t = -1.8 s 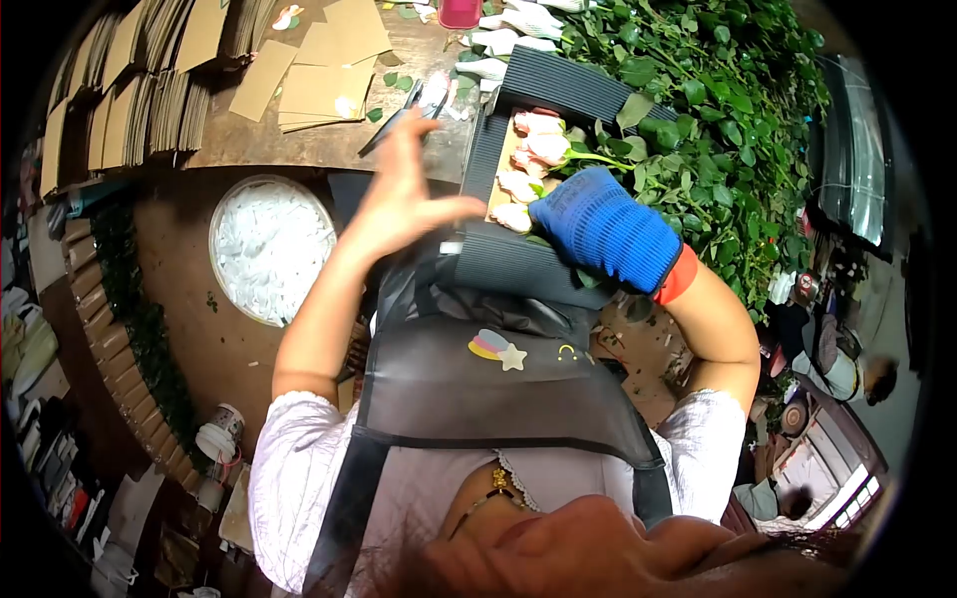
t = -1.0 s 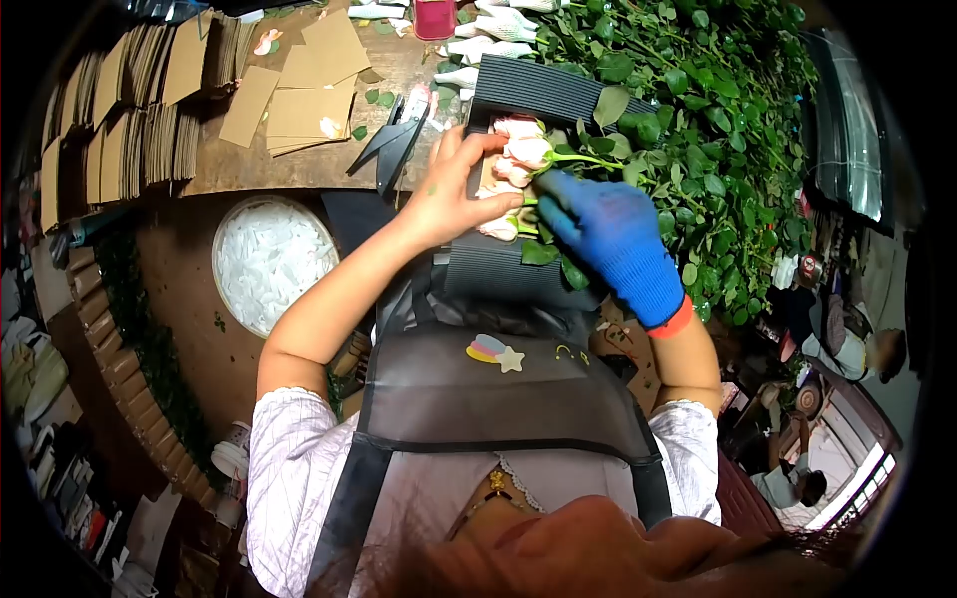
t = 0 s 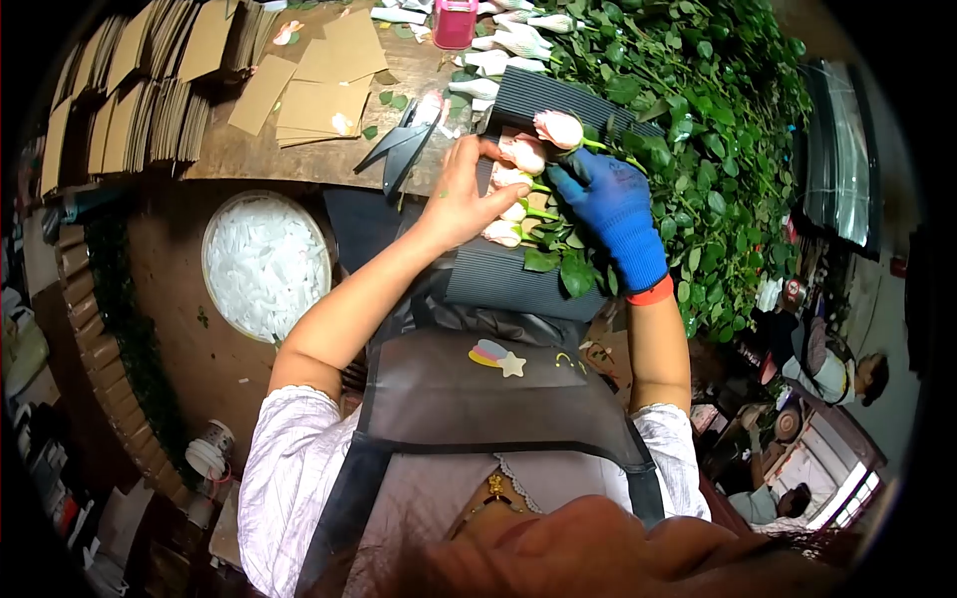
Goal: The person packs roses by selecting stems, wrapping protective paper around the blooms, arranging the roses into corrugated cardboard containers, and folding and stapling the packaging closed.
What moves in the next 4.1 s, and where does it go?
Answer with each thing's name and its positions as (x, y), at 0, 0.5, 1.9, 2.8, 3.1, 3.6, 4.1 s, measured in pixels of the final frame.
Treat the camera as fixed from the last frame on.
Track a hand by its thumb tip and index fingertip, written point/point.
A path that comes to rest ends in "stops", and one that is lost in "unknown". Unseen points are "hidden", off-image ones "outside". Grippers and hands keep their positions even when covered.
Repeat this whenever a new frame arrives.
pink rose: (561, 130) (560, 130) (522, 153) hidden hidden hidden hidden
brown cardboard insert: (354, 45) (354, 45) (354, 45) (346, 35) (366, 27) (544, 194) (544, 195)
left hand: (521, 193)/(498, 156) (540, 177)/(520, 144) (527, 176)/(513, 147) (524, 161)/(524, 153) (526, 173)/(513, 139) (517, 172)/(507, 142) (521, 243)/(557, 152)
right hand: (552, 171)/(568, 166) (545, 183)/(557, 168) (552, 174)/(544, 137) (343, 69)/(371, 13) (378, 5)/outside (568, 200)/(581, 190) (568, 207)/(579, 198)

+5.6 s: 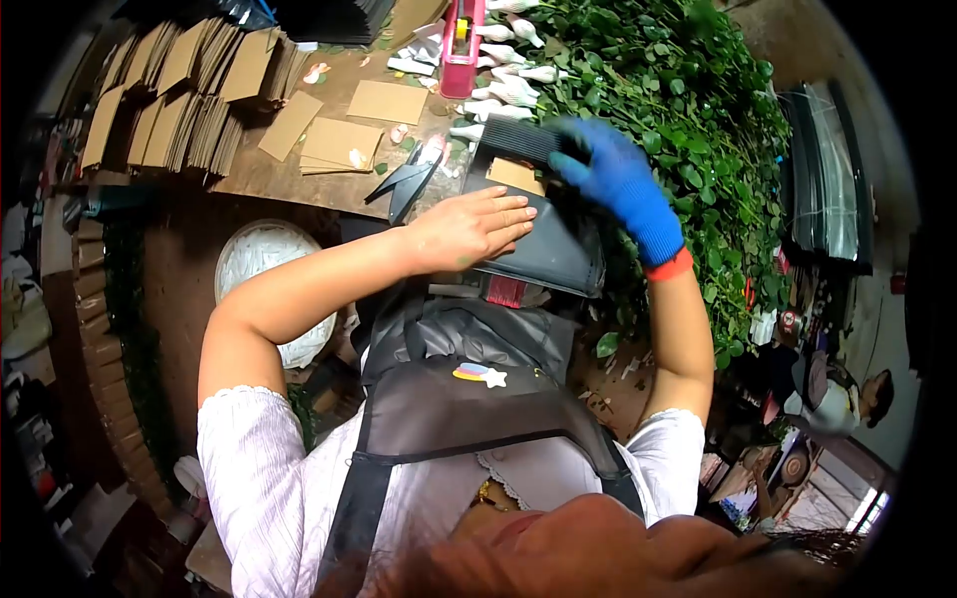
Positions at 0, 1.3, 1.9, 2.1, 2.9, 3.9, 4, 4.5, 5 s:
black corrugated rose package: (535, 221) (524, 214) (511, 214) (509, 217) (515, 216) (550, 229) (545, 225) stops
black stapler: (407, 181) (444, 212) (397, 234) (408, 216) (448, 157) (649, 235) (659, 238) (603, 278) (606, 277)
left hand: (509, 248)/(527, 223) (415, 238)/(430, 203) (376, 239)/(380, 219) (394, 246)/(393, 243) (431, 140)/(434, 136) (544, 264)/(592, 199) (539, 260)/(579, 207) (542, 265)/(572, 210) (541, 261)/(571, 210)
right hand: (560, 149)/(556, 114) (545, 245)/(525, 203) (548, 240)/(524, 202) (548, 241)/(525, 202) (545, 242)/(522, 202) (618, 254)/(634, 237) (625, 260)/(638, 242) (591, 311)/(618, 287) (592, 308)/(614, 296)

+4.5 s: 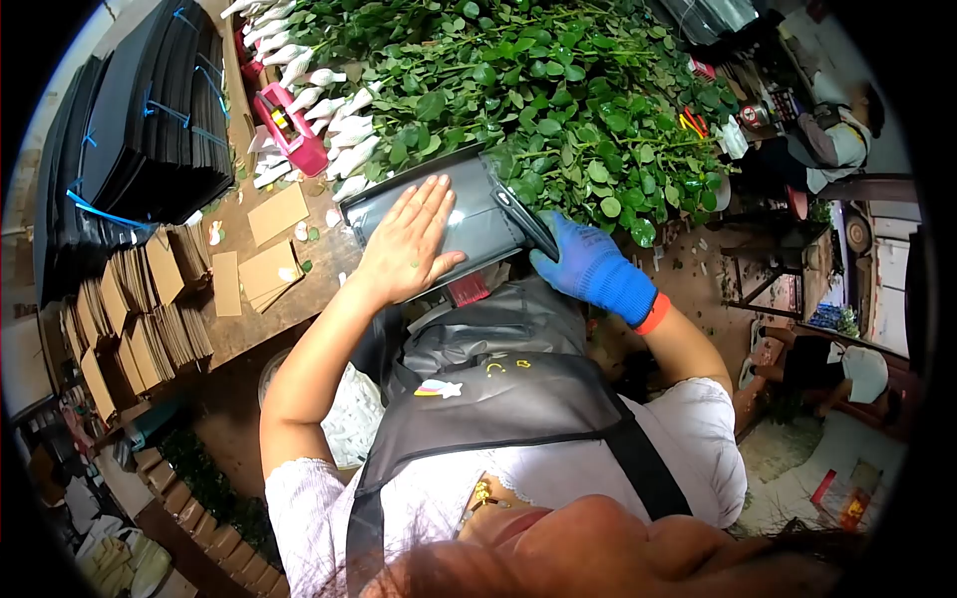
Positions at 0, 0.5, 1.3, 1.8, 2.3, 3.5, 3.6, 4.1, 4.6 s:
black stapler: (525, 221) (523, 219) (329, 237) (334, 256) stops
left hand: (460, 254)/(448, 192) (459, 251)/(449, 192) (342, 241)/(306, 224) (285, 126)/(293, 137) (310, 168)/(307, 181) (312, 193)/(333, 191) (305, 205)/(323, 199) (324, 144)/(333, 141) (486, 133)/(494, 95)
right hand: (536, 257)/(549, 217) (536, 253)/(552, 226) (534, 220)/(527, 189) (462, 238)/(438, 215) (488, 227)/(466, 204) (284, 160)/(290, 187) (301, 186)/(305, 189) (329, 225)/(325, 213) (556, 244)/(528, 256)

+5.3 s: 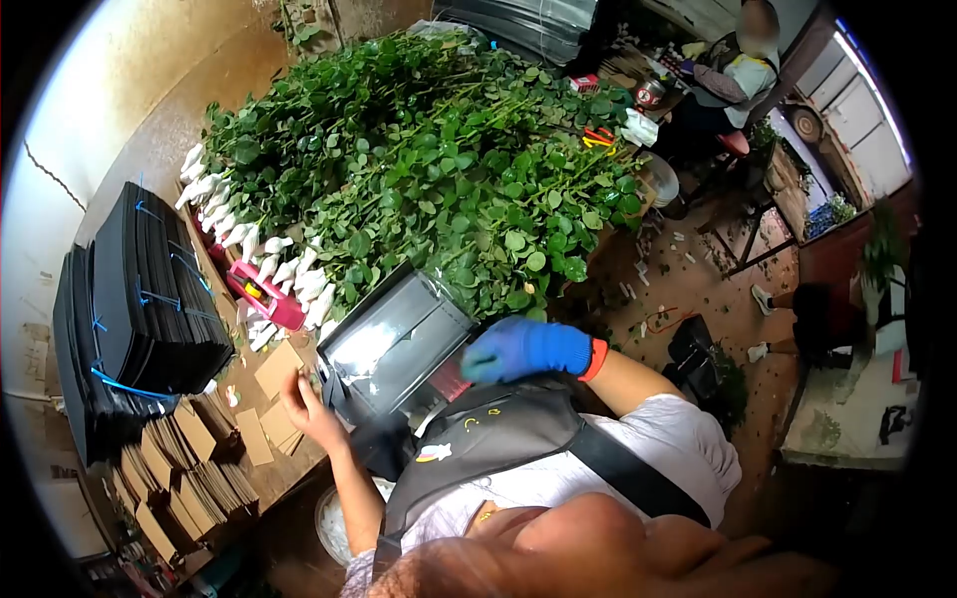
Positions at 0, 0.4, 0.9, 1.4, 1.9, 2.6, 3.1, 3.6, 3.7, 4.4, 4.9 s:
black corrugated rose package: (395, 342) (395, 342) (493, 314) (716, 376) (728, 313) (651, 322) (707, 372) (692, 383) (692, 383) (692, 383) hidden
left hand: (300, 380)/(294, 371) (327, 422)/(324, 414) (402, 362)/(364, 306) (720, 393)/(798, 371) (712, 339)/(725, 287) (705, 352)/(718, 336) (801, 444)/(804, 428) (736, 538)/(766, 508) (687, 504)/(723, 473) (460, 365)/(459, 342) (327, 416)/(322, 411)
right hand: (474, 378)/(470, 373) (385, 432)/(381, 414) (635, 326)/(602, 337) (769, 409)/(779, 369) (781, 370)/(779, 329) (687, 357)/(676, 345) (727, 388)/(727, 388) (577, 364)/(577, 371) (550, 346)/(553, 349) (559, 275)/(549, 272) (407, 394)/(389, 379)

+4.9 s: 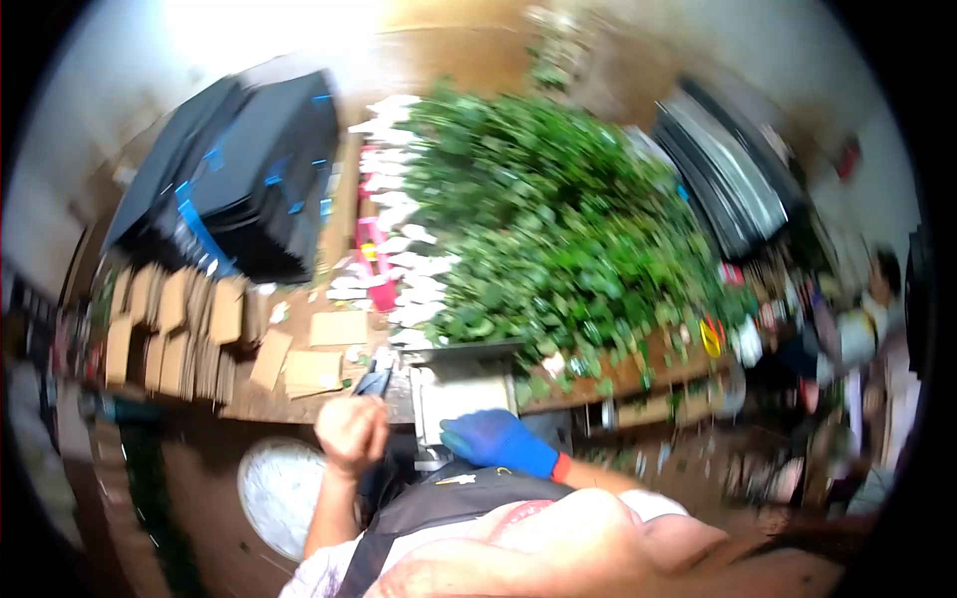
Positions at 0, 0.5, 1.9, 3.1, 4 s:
black corrugated sheet: (187, 149) (146, 174) (575, 302) (457, 401) (479, 374)
left hand: (380, 415)/(380, 409) (149, 215)/(127, 214) (372, 326)/(374, 321) (468, 423)/(465, 372) (462, 411)/(468, 369)
right hand: (448, 441)/(441, 418) (462, 453)/(450, 433) (706, 361)/(727, 313) (460, 374)/(443, 341) (315, 383)/(306, 354)

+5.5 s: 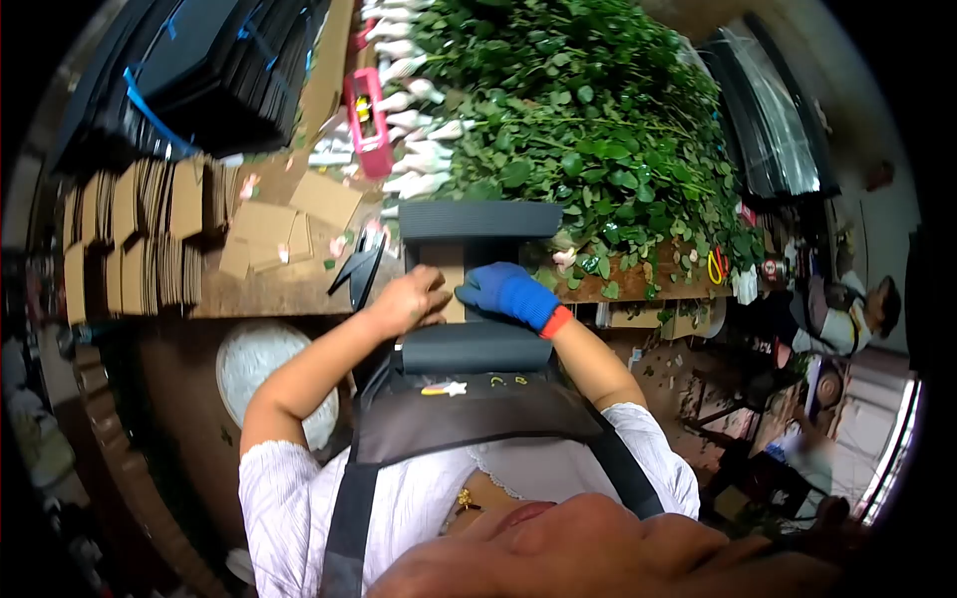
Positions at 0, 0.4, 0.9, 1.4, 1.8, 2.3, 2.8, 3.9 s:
rose with white net sleeve: hidden (525, 122) (564, 83) (575, 93) hidden hidden hidden hidden
leafy rose with white net sleeve: hidden hidden hidden hidden (543, 129) (499, 272) (531, 306) (521, 293)
left hand: (441, 316)/(444, 298) (442, 319)/(456, 299) (442, 318)/(456, 297) (442, 318)/(454, 299) (443, 319)/(457, 299) (440, 314)/(442, 274) (443, 322)/(449, 304) (446, 324)/(455, 293)
right hand: (461, 291)/(474, 292) (566, 144)/(566, 131) (595, 89)/(604, 84) (594, 201)/(587, 176) (573, 122)/(569, 105) (587, 251)/(584, 245) (582, 274)/(580, 261) (580, 297)/(568, 289)

